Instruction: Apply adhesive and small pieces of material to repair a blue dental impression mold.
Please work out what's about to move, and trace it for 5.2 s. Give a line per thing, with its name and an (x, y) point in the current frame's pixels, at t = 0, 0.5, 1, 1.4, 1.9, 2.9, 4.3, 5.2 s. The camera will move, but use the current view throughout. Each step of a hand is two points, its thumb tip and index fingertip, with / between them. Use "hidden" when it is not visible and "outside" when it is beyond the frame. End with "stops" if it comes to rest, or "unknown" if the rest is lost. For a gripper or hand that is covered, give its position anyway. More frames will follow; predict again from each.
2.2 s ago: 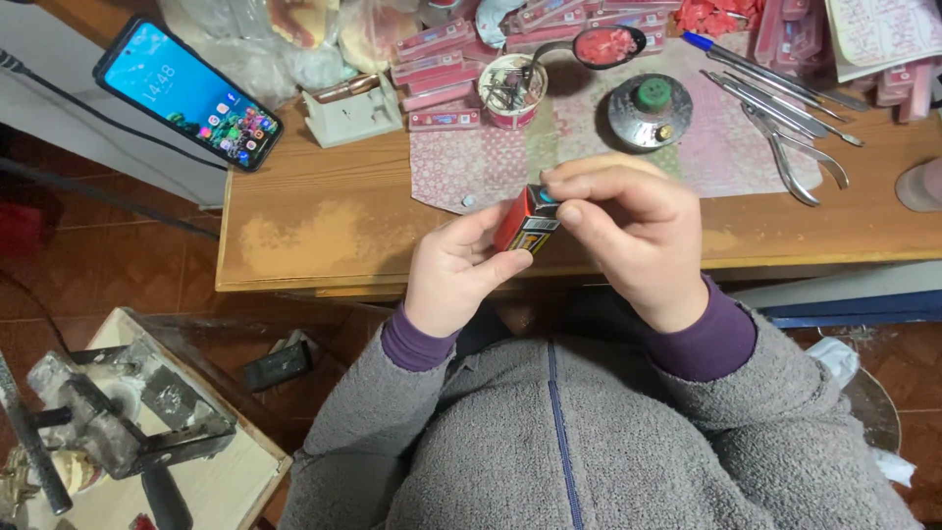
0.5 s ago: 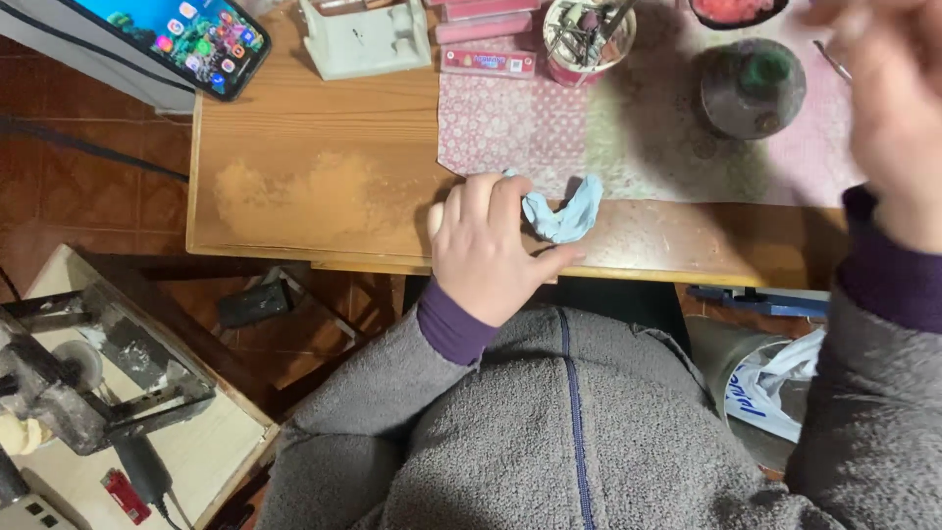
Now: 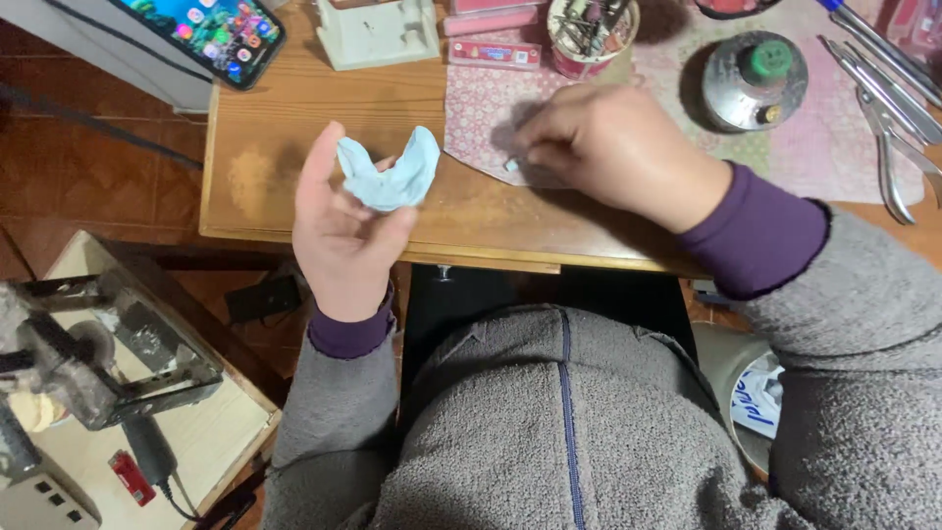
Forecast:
blue U-shaped dental mold: (389, 180) (430, 155) (494, 110) (519, 119) stops
small blue tooth fragment: (511, 165) (562, 121) (618, 120) (621, 110) (657, 90) (643, 98) (644, 108) (650, 92)
left hand: (419, 211)/(347, 138) (435, 185)/(382, 99) (507, 145)/(444, 43) (531, 158)/(471, 49) (531, 160)/(471, 51) (535, 172)/(470, 66) (535, 175)/(464, 77) (536, 168)/(462, 72)
right hand: (539, 159)/(528, 140) (563, 138)/(571, 117) (608, 135)/(630, 113) (612, 136)/(637, 113) (642, 119)/(673, 89) (640, 125)/(639, 112) (631, 121)/(666, 51) (644, 123)/(653, 100)

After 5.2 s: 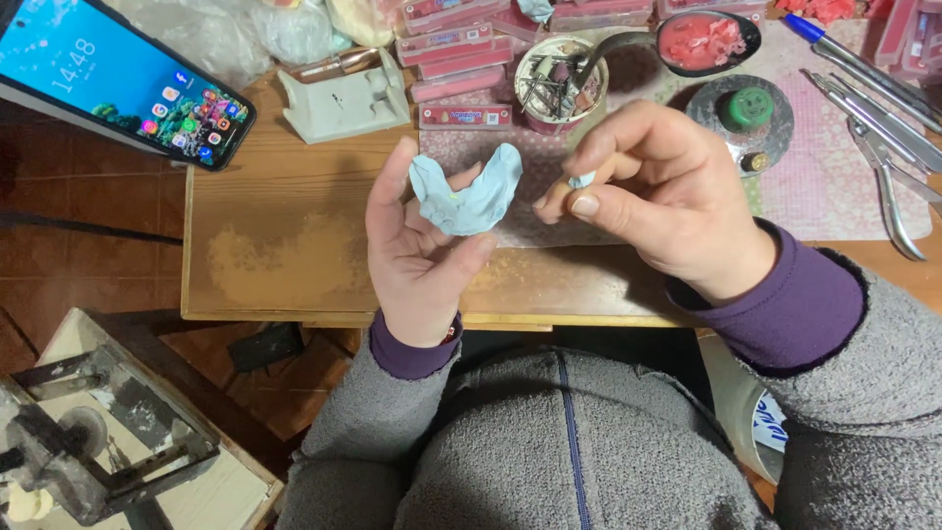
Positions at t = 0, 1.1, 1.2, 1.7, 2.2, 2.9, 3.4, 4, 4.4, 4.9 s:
blue U-shaped dental mold: (467, 200) (481, 207) (481, 207) (484, 217) (488, 212) (488, 217) (483, 224) (473, 224) (473, 218) (480, 208)
small blue tooth fragment: (581, 181) (522, 204) (520, 205) (521, 208) (521, 207) (524, 210) (521, 216) (515, 221) (518, 220) (511, 211)
left hand: (491, 240)/(407, 156) (497, 241)/(427, 180) (497, 243)/(435, 179) (500, 248)/(441, 196) (499, 249)/(448, 204) (501, 252)/(451, 194) (496, 256)/(448, 206) (503, 266)/(433, 198) (501, 259)/(420, 176) (507, 244)/(443, 151)
right hand: (586, 199)/(590, 178) (532, 211)/(523, 185) (531, 214)/(521, 185) (530, 216)/(532, 190) (531, 211)/(532, 190) (535, 216)/(536, 196) (532, 223)/(529, 203) (526, 228)/(520, 204) (529, 235)/(535, 199) (527, 225)/(513, 188)

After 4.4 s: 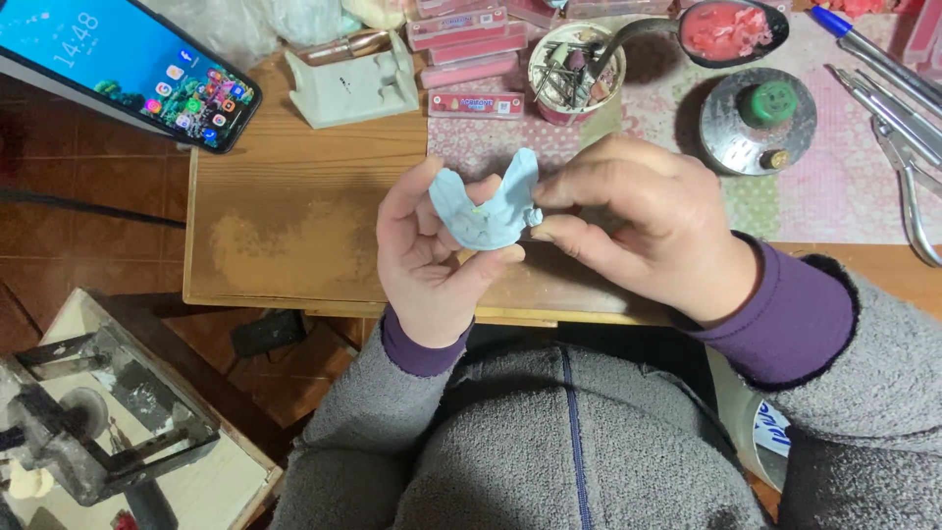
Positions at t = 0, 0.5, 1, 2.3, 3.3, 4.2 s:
left hand: (512, 255)/(432, 169) (518, 240)/(456, 144) (519, 244)/(437, 156) (515, 252)/(443, 206) (520, 258)/(437, 200) (518, 254)/(429, 186)
right hand: (543, 232)/(551, 196) (541, 222)/(528, 184) (540, 209)/(548, 187) (540, 210)/(553, 196) (542, 211)/(557, 199) (536, 210)/(547, 191)

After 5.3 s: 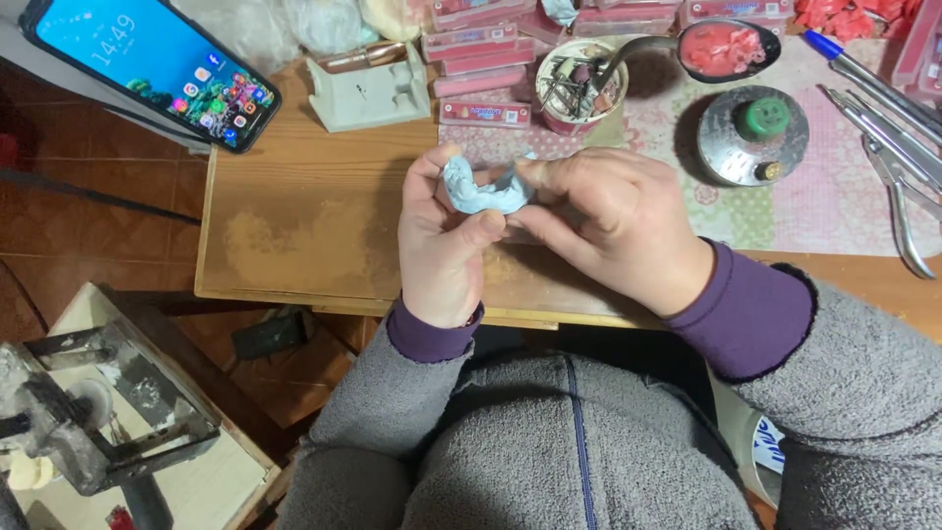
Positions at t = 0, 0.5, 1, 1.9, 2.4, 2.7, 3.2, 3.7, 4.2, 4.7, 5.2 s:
blue U-shaped dental mold: (486, 191) (489, 190) (485, 191) (487, 198) (487, 201) (489, 206) (497, 208) (492, 208) stops
small blue tooth fragment: (521, 181) (521, 185) (520, 184) (529, 187) (529, 188) (532, 195) (537, 197) (536, 200) (528, 201) stops
left hand: (500, 215)/(454, 151) (488, 208)/(466, 152) (494, 212)/(460, 152) (526, 230)/(442, 165) (525, 236)/(440, 179) (515, 237)/(436, 179) (509, 242)/(461, 184) (508, 243)/(456, 185) (508, 243)/(447, 194) stops
right hand: (519, 215)/(532, 176) (521, 218)/(535, 178) (520, 216)/(536, 177) (541, 184)/(554, 170) (543, 185)/(545, 170) (543, 193)/(548, 180) (546, 194)/(553, 183) (544, 196)/(549, 185) (541, 201)/(536, 182) stops

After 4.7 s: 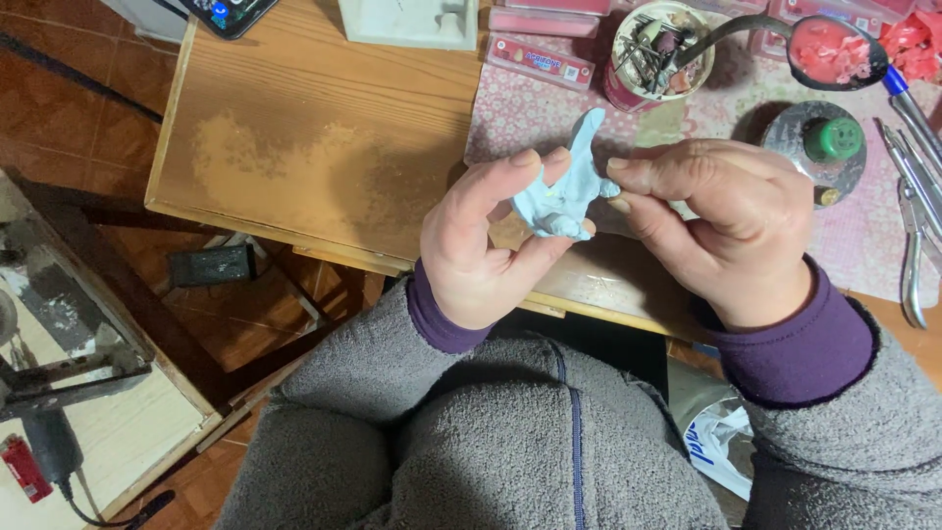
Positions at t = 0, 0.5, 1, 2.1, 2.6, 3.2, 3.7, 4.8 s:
blue U-shaped dental mold: (565, 190) (566, 189) (569, 188) (602, 183) (603, 181) (592, 189) (609, 212) (262, 201)
small blue tooth fragment: (609, 188) (610, 188) (616, 187) hidden hidden (615, 220) (632, 230) hidden
left hand: (568, 231)/(531, 159) (566, 233)/(528, 160) (568, 233)/(526, 158) (543, 198)/(580, 121) (555, 220)/(563, 102) (575, 243)/(522, 117) (574, 242)/(567, 160) (296, 234)/(189, 171)
right hand: (623, 191)/(627, 168) (623, 193)/(628, 171) (628, 191)/(638, 159) (624, 208)/(669, 167) (631, 202)/(676, 145) (643, 175)/(674, 122) (650, 174)/(676, 139) (490, 282)/(508, 153)

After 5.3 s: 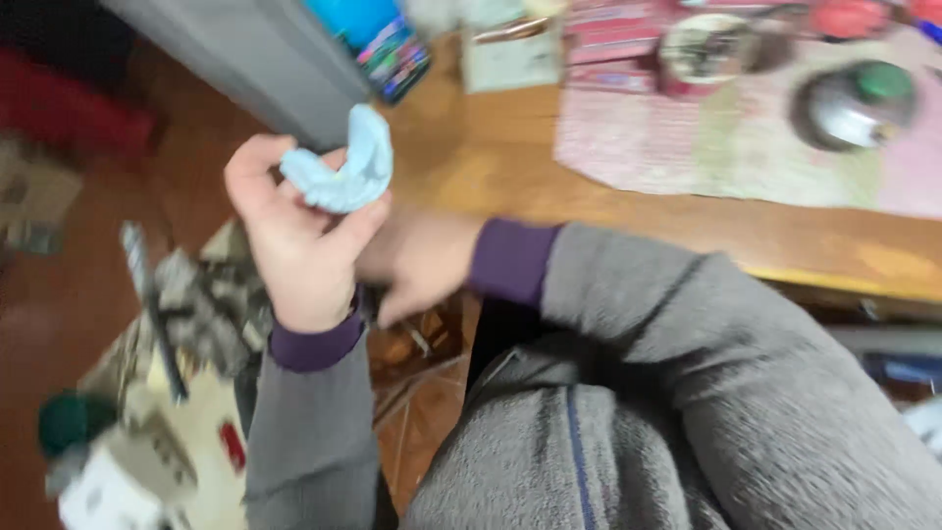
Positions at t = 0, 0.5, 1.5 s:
blue U-shaped dental mold: (344, 174) (596, 141) (581, 213)
left hand: (384, 209)/(294, 155) (585, 180)/(570, 109) (690, 317)/(669, 200)
right hand: (390, 321)/(366, 270) (572, 354)/(560, 335) outside/(920, 171)

